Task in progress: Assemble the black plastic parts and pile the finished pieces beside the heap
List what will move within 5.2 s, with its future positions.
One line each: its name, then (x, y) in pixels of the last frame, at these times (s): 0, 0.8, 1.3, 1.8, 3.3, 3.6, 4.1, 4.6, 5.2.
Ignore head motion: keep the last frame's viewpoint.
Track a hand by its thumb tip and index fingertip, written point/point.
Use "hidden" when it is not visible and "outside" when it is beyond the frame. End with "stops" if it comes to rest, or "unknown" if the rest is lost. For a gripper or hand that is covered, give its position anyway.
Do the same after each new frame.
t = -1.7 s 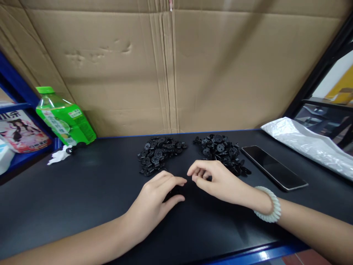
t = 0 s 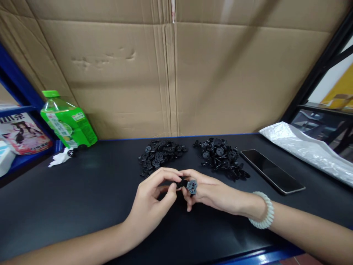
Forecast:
black plastic clip: hidden hidden hidden hidden (188, 203) (189, 202) (188, 204) (190, 183) hidden
left hand: (174, 185)/(182, 185) (180, 203)/(194, 199) (184, 214)/(187, 190) (175, 201)/(194, 192) (196, 215)/(196, 201) (195, 214)/(196, 199) (193, 211)/(196, 202) (175, 186)/(186, 187) (181, 200)/(194, 197)
right hand: (193, 199)/(178, 180) (223, 144)/(219, 133) (210, 161)/(199, 155) (205, 170)/(196, 168) (190, 219)/(178, 205) (190, 218)/(179, 205) (194, 217)/(177, 204) (197, 198)/(177, 174) (230, 152)/(214, 141)

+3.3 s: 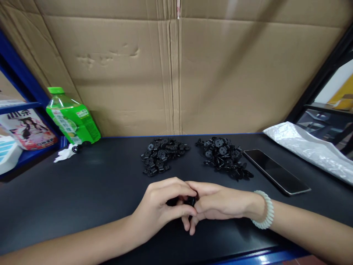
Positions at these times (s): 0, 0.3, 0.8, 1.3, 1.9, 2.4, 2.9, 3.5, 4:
black plastic clip: (191, 201) (192, 200) (191, 202) (193, 181) hidden hidden hidden hidden hidden
left hand: (199, 213)/(199, 199) (198, 211)/(199, 197) (195, 208)/(199, 200) (178, 183)/(189, 184) (183, 197)/(196, 194) (183, 202)/(184, 179) (184, 202)/(182, 178) (183, 201)/(187, 194) (189, 196)/(193, 185)
right hand: (193, 217)/(181, 203) (194, 215)/(182, 202) (196, 214)/(180, 201) (200, 196)/(180, 171) (233, 151)/(217, 140) (208, 171)/(195, 169) (204, 178)/(193, 179) (205, 175)/(195, 175) (197, 194)/(183, 181)

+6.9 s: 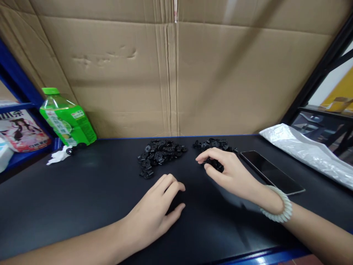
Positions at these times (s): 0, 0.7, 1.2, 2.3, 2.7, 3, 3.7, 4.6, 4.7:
black plastic clip: hidden (187, 195) (189, 198) (186, 187) hidden hidden hidden hidden hidden
left hand: (179, 203)/(186, 194) (184, 199)/(190, 188) (185, 203)/(190, 195) (171, 183)/(179, 184) (174, 188)/(182, 191) (175, 192)/(185, 193) (178, 197)/(184, 181) (184, 203)/(191, 191) (185, 205)/(193, 193)
right hand: (208, 165)/(198, 163) (189, 206)/(178, 191) (196, 213)/(178, 198) (190, 200)/(176, 176) (223, 154)/(213, 142) (223, 149)/(212, 135) (197, 191)/(183, 191) (191, 208)/(178, 192) (191, 212)/(176, 196)

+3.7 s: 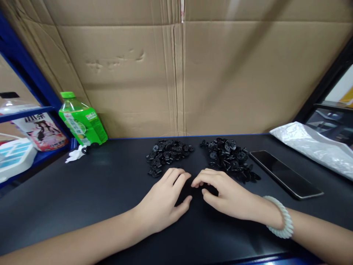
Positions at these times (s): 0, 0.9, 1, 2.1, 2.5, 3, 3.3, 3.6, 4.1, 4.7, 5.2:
black plastic clip: hidden (189, 168) (189, 168) (189, 168) (189, 168) (189, 168) (189, 180) (189, 193) (196, 189) (201, 198) (201, 198)
left hand: (187, 195)/(193, 180) (195, 201)/(202, 190) (195, 204)/(203, 192) (184, 192)/(192, 199) (182, 186)/(190, 190) (186, 195)/(195, 187) (193, 199)/(196, 178) (191, 194)/(191, 189) (194, 194)/(196, 187) (198, 203)/(201, 196) (195, 199)/(193, 208)
right hand: (207, 191)/(193, 190) (202, 206)/(188, 190) (202, 211)/(187, 194) (200, 214)/(178, 185) (205, 202)/(187, 180) (242, 155)/(230, 143) (232, 157)/(221, 150) (214, 183)/(202, 179) (207, 192)/(201, 181) (208, 212)/(187, 194) (201, 212)/(187, 196)

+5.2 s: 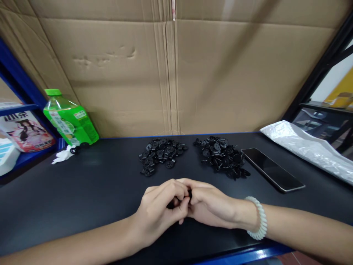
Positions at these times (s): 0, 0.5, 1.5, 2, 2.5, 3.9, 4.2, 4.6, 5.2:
black plastic clip: (189, 194) (187, 194) (188, 183) hidden hidden hidden hidden hidden hidden
black plastic clip: hidden hidden hidden hidden hidden (189, 195) (190, 201) (191, 203) (188, 186)
left hand: (185, 196)/(182, 205) (184, 197)/(179, 212) (172, 180)/(179, 185) (177, 189)/(186, 187) (181, 195)/(184, 183) (187, 202)/(192, 190) (193, 210)/(198, 197) (193, 208)/(195, 199) (177, 181)/(176, 177)
right hand: (190, 208)/(177, 193) (191, 208)/(171, 185) (192, 193)/(181, 173) (235, 155)/(227, 144) (205, 171)/(197, 166) (191, 206)/(176, 186) (197, 216)/(177, 198) (199, 218)/(173, 199) (196, 204)/(177, 176)

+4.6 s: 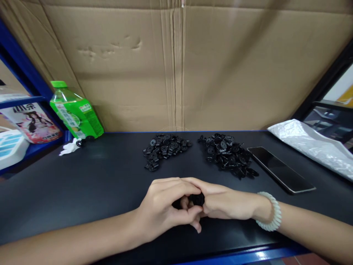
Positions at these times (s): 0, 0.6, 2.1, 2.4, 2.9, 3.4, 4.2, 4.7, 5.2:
black plastic clip: (197, 199) (194, 183) hidden hidden hidden hidden hidden hidden hidden
black plastic clip: hidden hidden hidden hidden hidden (193, 181) (196, 191) (196, 196) (203, 180)
left hand: (199, 205)/(202, 196) (183, 177)/(182, 173) (182, 183)/(188, 180) (183, 183)/(189, 177) (188, 185)/(194, 183) (189, 185)/(193, 176) (196, 197)/(201, 189) (194, 196)/(186, 207) (186, 181)/(185, 172)
right hand: (205, 215)/(179, 195) (202, 201)/(182, 172) (200, 189)/(188, 187) (201, 179)/(194, 181) (197, 180)/(190, 175) (193, 188)/(194, 181) (203, 203)/(178, 184) (204, 208)/(177, 184) (211, 189)/(194, 175)

